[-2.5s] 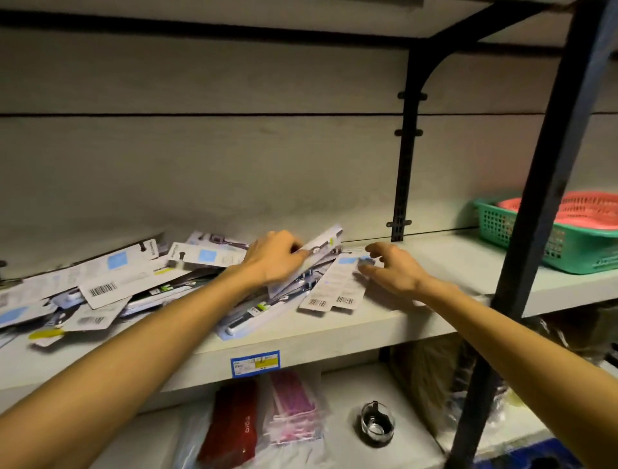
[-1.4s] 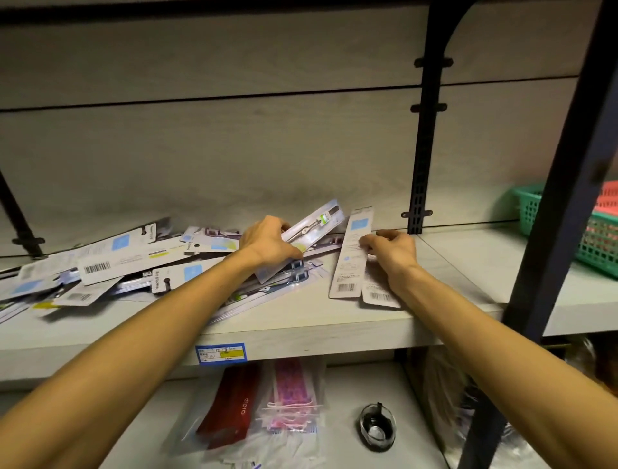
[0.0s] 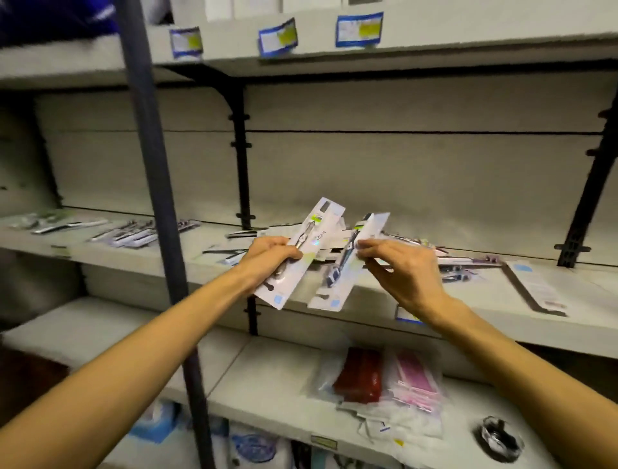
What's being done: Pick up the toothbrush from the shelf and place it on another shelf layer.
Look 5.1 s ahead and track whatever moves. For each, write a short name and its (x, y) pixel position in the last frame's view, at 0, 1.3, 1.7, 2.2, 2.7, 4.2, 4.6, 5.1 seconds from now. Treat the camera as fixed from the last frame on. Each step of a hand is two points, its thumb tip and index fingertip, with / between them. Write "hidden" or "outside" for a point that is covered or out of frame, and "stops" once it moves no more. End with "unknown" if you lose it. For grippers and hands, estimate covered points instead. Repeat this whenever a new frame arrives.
white-handled toothbrush pack: (301, 251) (83, 233) (112, 222) (126, 229) (120, 229) hidden hidden hidden
blue toothbrush pack: (349, 261) (106, 242) (114, 226) (122, 230) (92, 233) (416, 256) (511, 249) (559, 275)
left hand: (298, 256)/(297, 260) (90, 235)/(90, 232) (122, 225)/(130, 226) (136, 226)/(142, 223) (108, 212)/(120, 215) (396, 256)/(405, 251) (445, 259)/(453, 253) (515, 273)/(518, 267)
right hand: (366, 257)/(362, 253) (126, 243)/(119, 238) (140, 231)/(133, 225) (151, 233)/(150, 230) (126, 239)/(124, 231) (452, 266)/(451, 255) (552, 263)/(546, 252) (590, 281)/(562, 267)

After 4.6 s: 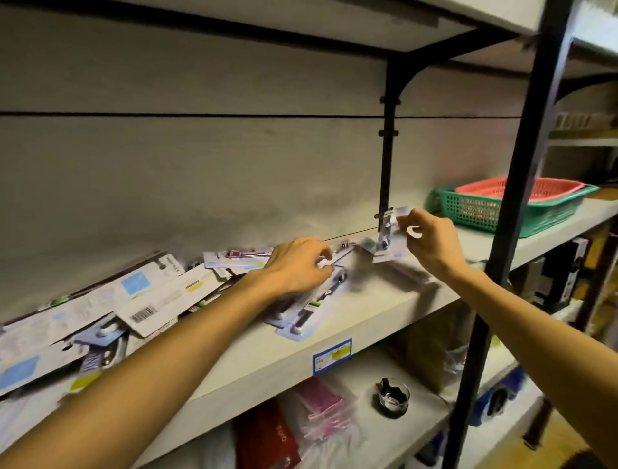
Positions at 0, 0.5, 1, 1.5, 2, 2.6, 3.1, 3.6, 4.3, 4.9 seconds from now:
blue toothbrush pack: (391, 235) (404, 246) (402, 256) (401, 257) (400, 252) stops
brown toothbrush pack with green label: (413, 271) (413, 271) (402, 251) (391, 245) (392, 230) (338, 231) (325, 231) (259, 239) hidden hidden
pink toothbrush pack: hidden hidden (340, 256) (340, 256) (340, 255) (342, 254) (340, 249) (338, 227) hidden hidden
left hand: (329, 265)/(331, 254) (377, 252)/(374, 245) (402, 253)/(375, 249) (366, 239)/(368, 236) (360, 236)/(365, 228) (301, 238)/(311, 230) (291, 236)/(299, 228) (214, 251)/(227, 236) unknown
right hand: (409, 235)/(402, 227) (417, 239)/(397, 234) (410, 241)/(396, 243) (403, 242)/(392, 245) (404, 241)/(392, 244) (343, 259)/(328, 244) (345, 251)/(335, 243) (338, 240)/(329, 223) unknown

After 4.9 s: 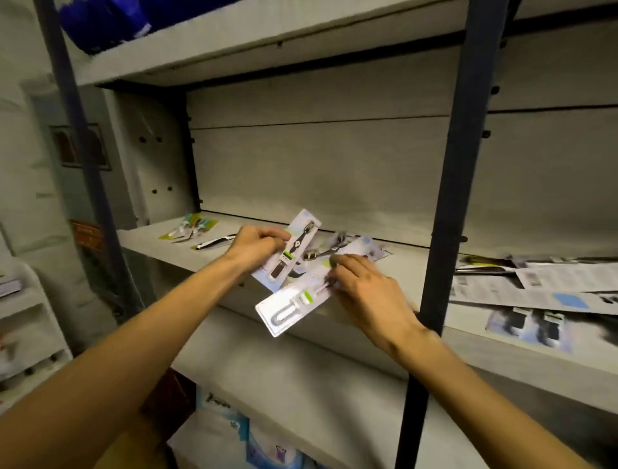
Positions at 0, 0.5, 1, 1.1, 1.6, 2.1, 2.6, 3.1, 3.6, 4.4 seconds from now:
brown toothbrush pack with green label: (288, 250) (334, 241) (281, 230) hidden hidden hidden hidden hidden hidden hidden
pink toothbrush pack: (317, 287) (342, 259) (291, 229) (288, 236) (300, 239) hidden hidden hidden hidden hidden
purple toothbrush pack: hidden hidden hidden hidden hidden hidden hidden hidden (601, 278) outside
left hand: (280, 245)/(290, 239) (330, 234)/(336, 234) (283, 220)/(288, 228) (279, 223)/(286, 228) (288, 236)/(290, 242) (300, 233)/(294, 208) (505, 315)/(522, 281) (610, 329)/(595, 303) (610, 273)/(599, 273) outside
right hand: (336, 288)/(328, 275) (354, 266)/(351, 253) (309, 229)/(301, 219) (306, 232)/(298, 222) (319, 222)/(324, 215) (318, 247)/(339, 210) (613, 388)/(597, 336) outside outside outside

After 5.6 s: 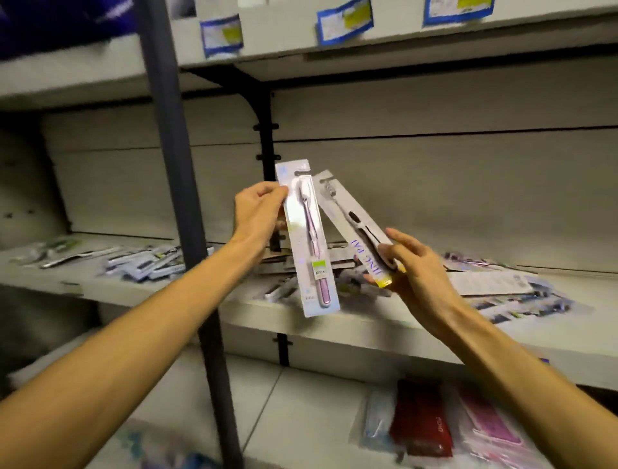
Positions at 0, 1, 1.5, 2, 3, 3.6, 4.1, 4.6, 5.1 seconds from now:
purple toothbrush pack: (308, 238) (56, 302) (56, 267) (94, 249) hidden hidden hidden hidden hidden
black-and-white toothbrush pack with yellow edge: (355, 229) (112, 251) (94, 246) (94, 249) (94, 254) (94, 254) hidden hidden hidden
brown toothbrush pack with yellow edge: (347, 281) (347, 281) (347, 281) (347, 281) (347, 281) (347, 281) (347, 281) (362, 275) (369, 245)
dark green toothbrush pack: (376, 267) (376, 267) (376, 267) (376, 267) (376, 267) (376, 267) (376, 267) (382, 261) (405, 264)
left hand: (285, 191)/(293, 195) (42, 276)/(47, 271) (41, 247)/(45, 246) (87, 229)/(94, 225) (126, 245)/(140, 226) (190, 337)/(211, 326) (337, 269)/(331, 270) (358, 269)/(351, 268) (362, 240)/(364, 243)
right hand: (379, 250)/(378, 233) (94, 268)/(110, 243) (82, 248)/(82, 248) (101, 237)/(108, 230) (127, 256)/(147, 233) (245, 328)/(258, 300) (363, 273)/(382, 263) (372, 263)/(387, 276) (400, 271)/(415, 275)

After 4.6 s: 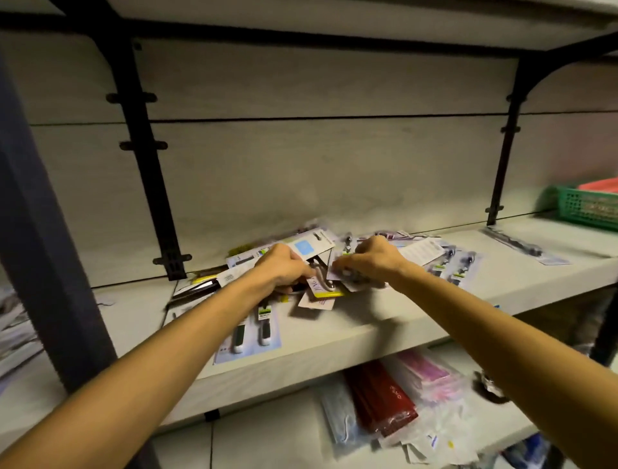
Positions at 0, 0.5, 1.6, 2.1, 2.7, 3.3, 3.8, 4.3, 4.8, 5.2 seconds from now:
brown toothbrush pack with yellow edge: (323, 278) (329, 242) (377, 227) (428, 220) (449, 228) (467, 235) (431, 242) (422, 243) (415, 246) (413, 237)
dark green toothbrush pack: (343, 257) (365, 254) (418, 221) (470, 207) (512, 213) (518, 244) (510, 244) (503, 244) (496, 244) (496, 244)
pair of dark blue toothbrush packs: (454, 266) (454, 266) (454, 266) (454, 266) (454, 266) (454, 266) (454, 266) (454, 266) (435, 278) (445, 264)
left hand: (314, 272)/(306, 274) (319, 239)/(320, 242) (368, 231)/(361, 221) (420, 233)/(409, 215) (441, 241)/(440, 226) (455, 238)/(453, 228) (424, 240)/(420, 231) (412, 240)/(411, 232) (402, 243)/(405, 235) (402, 233)/(402, 228)
right hand: (334, 262)/(352, 272) (365, 262)/(379, 263) (428, 234)/(429, 214) (481, 240)/(484, 217) (511, 240)/(516, 226) (523, 250)/(532, 258) (457, 253)/(463, 247) (446, 243)/(458, 248) (443, 247)/(458, 251) (447, 224)/(463, 226)

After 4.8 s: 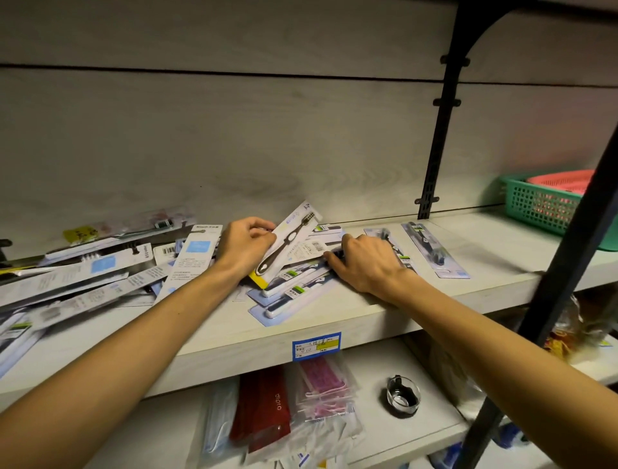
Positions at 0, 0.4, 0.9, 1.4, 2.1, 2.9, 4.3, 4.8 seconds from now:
brown toothbrush pack with yellow edge: (286, 245) (281, 233) (331, 227) (376, 234) (401, 240) (358, 232) (104, 271) hidden
pair of dark blue toothbrush packs: (299, 286) (302, 271) (385, 245) (415, 256) (442, 251) (437, 251) (458, 272) hidden
pink-headed toothbrush pack: hidden hidden hidden (329, 225) (329, 225) (329, 225) (235, 202) hidden
left hand: (271, 240)/(276, 230) (267, 228)/(270, 221) (316, 222)/(320, 213) (372, 227)/(370, 221) (393, 239)/(391, 229) (347, 233)/(349, 220) (89, 307)/(74, 256) unknown
right hand: (325, 247)/(347, 252) (326, 220)/(349, 223) (388, 197)/(404, 188) (414, 228)/(428, 224) (424, 211)/(420, 218) (407, 221)/(406, 213) (229, 251)/(244, 236) unknown

